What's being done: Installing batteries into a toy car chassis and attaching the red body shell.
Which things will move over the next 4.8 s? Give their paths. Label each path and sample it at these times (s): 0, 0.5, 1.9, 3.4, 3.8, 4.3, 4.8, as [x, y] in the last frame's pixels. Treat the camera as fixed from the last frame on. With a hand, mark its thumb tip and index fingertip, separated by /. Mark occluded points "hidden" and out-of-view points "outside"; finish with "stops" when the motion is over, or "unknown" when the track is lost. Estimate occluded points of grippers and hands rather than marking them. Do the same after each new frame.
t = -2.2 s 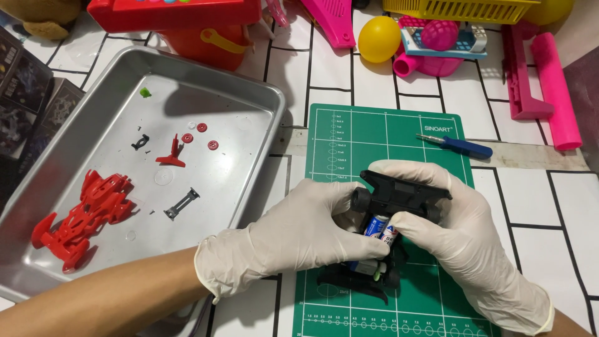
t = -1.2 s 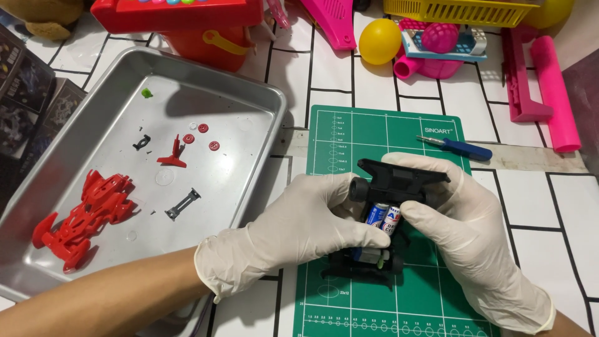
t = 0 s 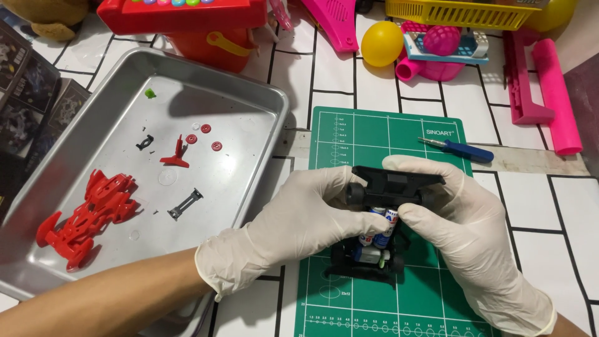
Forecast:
black toy car chassis with batteries: [378, 225] [372, 198] [371, 202] [375, 196] [373, 199] [370, 204] [380, 203]
left hand: [389, 226]/[378, 209] [376, 190]/[364, 178] [375, 194]/[369, 170] [359, 210]/[338, 137] [351, 216]/[349, 150] [346, 216]/[361, 169] [335, 167]/[338, 123]
right hand: [398, 207]/[396, 166] [380, 224]/[379, 172] [363, 236]/[369, 175] [396, 193]/[391, 172] [397, 197]/[393, 174] [391, 201]/[390, 180] [405, 195]/[404, 179]

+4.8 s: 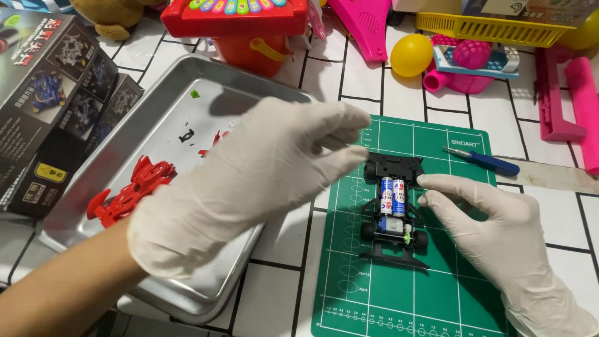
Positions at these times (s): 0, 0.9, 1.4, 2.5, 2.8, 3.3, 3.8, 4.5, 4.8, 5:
black toy car chassis with batteries: [393, 208] [393, 208] [393, 208] [398, 204] [393, 204] [391, 205] [386, 205] [387, 223] [391, 216] [392, 207]
red car body shell: [133, 190] [155, 165] [420, 210] [400, 203] [394, 201] [390, 198] [399, 207] [397, 217] [399, 214] [400, 209]
left hand: [362, 163]/[368, 123] [179, 193]/[163, 112] [452, 290]/[438, 293] [386, 174]/[390, 155] [380, 166]/[385, 149] [375, 159]/[379, 142] [367, 195]/[374, 142] [372, 195]/[381, 143] [381, 188]/[391, 138] [382, 183]/[392, 135]
right hand: [425, 199]/[425, 183] [447, 189]/[441, 172] [455, 207]/[413, 166] [419, 228]/[428, 151] [418, 252]/[415, 182] [416, 253]/[409, 195] [436, 249]/[420, 211] [430, 267]/[413, 225] [430, 270]/[412, 225] [427, 266]/[414, 221]

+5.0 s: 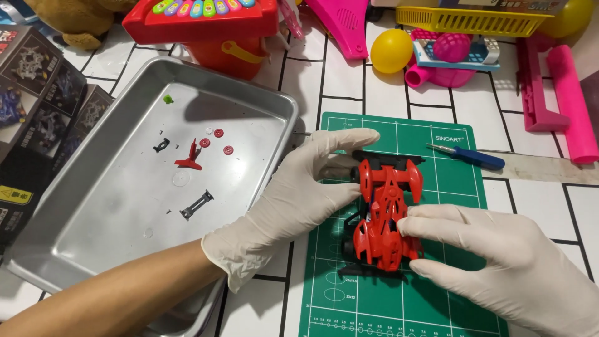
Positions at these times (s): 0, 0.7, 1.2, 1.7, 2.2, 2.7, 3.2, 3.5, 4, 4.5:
red car body shell: [387, 214] [385, 206] [385, 205] [382, 204] [382, 205] [382, 205] [380, 202] [380, 205] [379, 204] [374, 213]
left hand: [367, 188]/[374, 138] [365, 183]/[371, 137] [365, 185]/[368, 135] [328, 188]/[367, 144] [351, 154]/[363, 143] [348, 158]/[360, 145] [345, 157]/[363, 147] [345, 160]/[364, 149] [347, 156]/[362, 141] [359, 185]/[362, 152]
right hand: [418, 271]/[402, 226] [411, 259]/[402, 222] [415, 262]/[402, 222] [411, 255]/[402, 218] [409, 255]/[399, 221] [408, 248]/[400, 215] [409, 243]/[402, 213] [411, 243]/[403, 214] [406, 246]/[396, 212] [403, 254]/[391, 216]

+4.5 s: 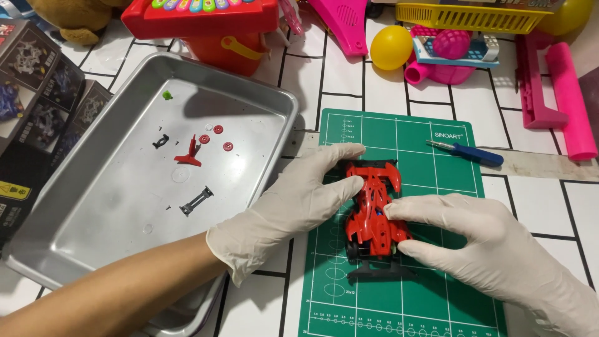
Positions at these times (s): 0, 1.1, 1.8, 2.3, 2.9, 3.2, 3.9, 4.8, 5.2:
left hand: [360, 181]/[362, 148] [364, 194]/[368, 160] [374, 248]/[382, 210] [365, 241]/[379, 215] [362, 238]/[379, 213] [364, 243]/[377, 218] [364, 242]/[374, 219] [359, 241]/[358, 211] [362, 243]/[357, 215]

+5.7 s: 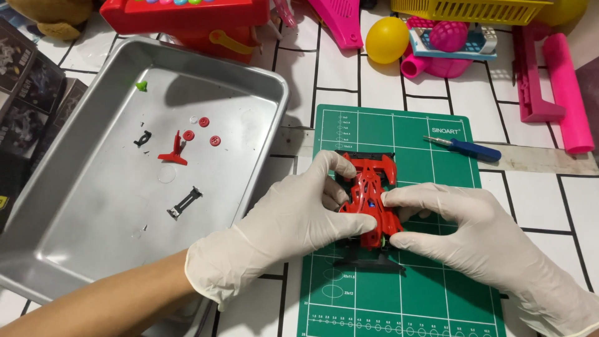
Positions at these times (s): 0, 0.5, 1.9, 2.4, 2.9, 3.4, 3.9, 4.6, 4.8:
black toy car chassis with batteries: [369, 213] [364, 210] [365, 203] [353, 204] [338, 209] [353, 213] [357, 206] stops
red car body shell: [371, 200] [368, 198] [372, 191] [365, 191] [357, 189] [359, 197] stops
left hand: [373, 226]/[351, 185] [367, 216]/[333, 148] [370, 204]/[356, 182] [357, 214]/[343, 177] [341, 223]/[333, 162] [361, 218]/[332, 190] [345, 182]/[299, 154] [154, 145]/[166, 141] [146, 141]/[160, 144]
right hand: [395, 245]/[383, 201] [394, 238]/[385, 195] [396, 235]/[391, 197] [395, 237]/[387, 199] [392, 237]/[383, 197] [384, 241]/[377, 202] stops

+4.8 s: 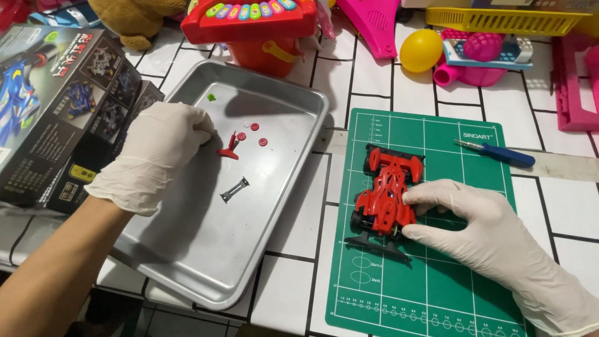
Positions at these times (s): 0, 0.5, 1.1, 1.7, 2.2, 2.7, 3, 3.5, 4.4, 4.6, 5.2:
red car body shell: [389, 191] [392, 192] [394, 183] [401, 190] [454, 169] [447, 177] [450, 179] [445, 182] [433, 177] stops
small black oval clip: hidden hidden [320, 201] [364, 286] [369, 284] [368, 277] stops
left hand: [200, 135]/[211, 138] [358, 217]/[374, 205] [325, 199]/[338, 192] [371, 269]/[354, 270] [374, 269]/[358, 268] [382, 220]/[384, 151] [384, 219]/[394, 158] [384, 226]/[384, 174] [383, 203]/[382, 171] [384, 206]/[385, 173] [380, 202]/[384, 172]
right hand: [408, 236]/[405, 200] [408, 237]/[404, 201] [419, 209]/[418, 186] [432, 211]/[425, 192] [481, 178]/[481, 158] [468, 207]/[465, 186] [472, 210]/[469, 185] [471, 215]/[465, 191] [388, 223]/[396, 152] [389, 224]/[392, 156] [383, 223]/[386, 149]

